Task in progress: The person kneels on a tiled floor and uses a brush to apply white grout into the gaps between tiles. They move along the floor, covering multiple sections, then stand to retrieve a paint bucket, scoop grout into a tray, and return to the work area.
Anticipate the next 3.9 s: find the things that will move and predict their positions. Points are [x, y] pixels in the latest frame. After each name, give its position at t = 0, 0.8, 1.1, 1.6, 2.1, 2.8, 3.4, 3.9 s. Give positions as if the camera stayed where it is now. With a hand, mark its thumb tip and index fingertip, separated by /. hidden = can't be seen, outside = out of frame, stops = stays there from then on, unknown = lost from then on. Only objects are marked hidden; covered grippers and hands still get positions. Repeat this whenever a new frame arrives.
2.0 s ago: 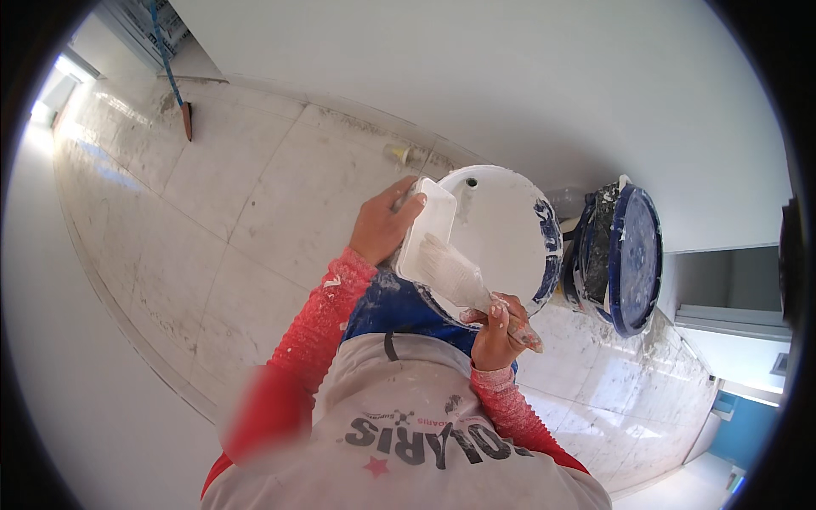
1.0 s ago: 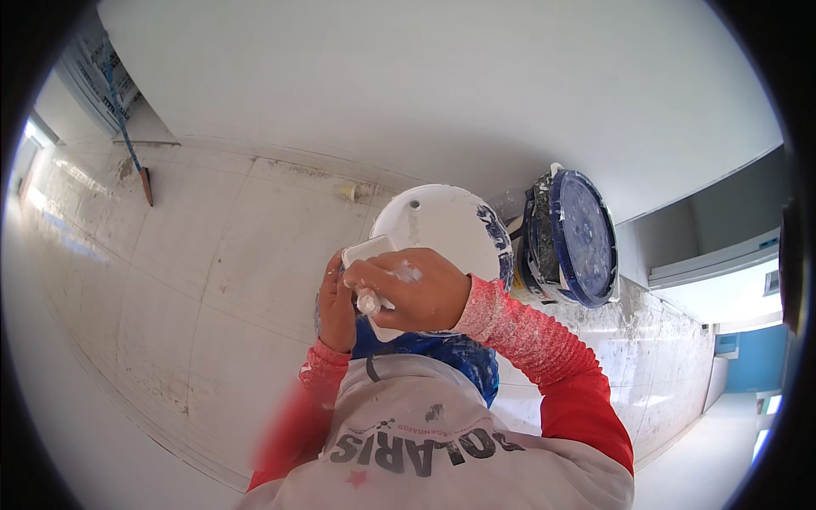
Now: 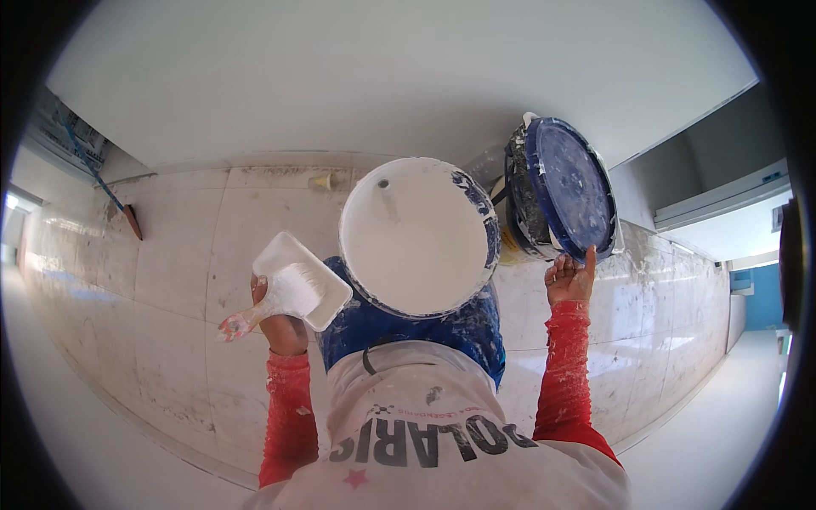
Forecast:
small white plastic tub: [302, 280] [294, 291] [296, 291] [299, 291] [295, 298] [102, 383] hidden hidden
paintbrush: [274, 302] [266, 309] [269, 312] [269, 311] [265, 328] [94, 414] hidden hidden
round blue bucket lid: [571, 189] [429, 201] [416, 231] [417, 230] [407, 218] [390, 208] stops
left hand: [262, 282]/[270, 260] [255, 294]/[262, 274] [257, 294]/[265, 274] [257, 294]/[268, 272] [259, 303]/[265, 283] [70, 378]/[83, 342] unknown
right hand: [595, 246]/[576, 252] [508, 275]/[499, 270] [477, 284]/[474, 291] [390, 248]/[398, 213] [384, 258]/[383, 219] [380, 304]/[395, 295] [128, 257]/[156, 244] [65, 196]/[75, 188]

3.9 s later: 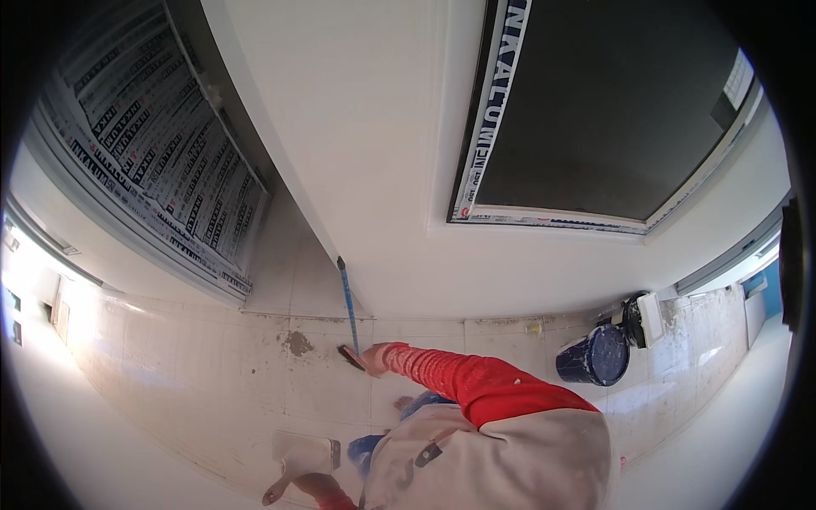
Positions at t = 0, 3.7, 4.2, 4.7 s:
right hand: [372, 373]/[370, 361] [165, 315]/[169, 314] [207, 312]/[216, 312] [185, 361]/[195, 363]

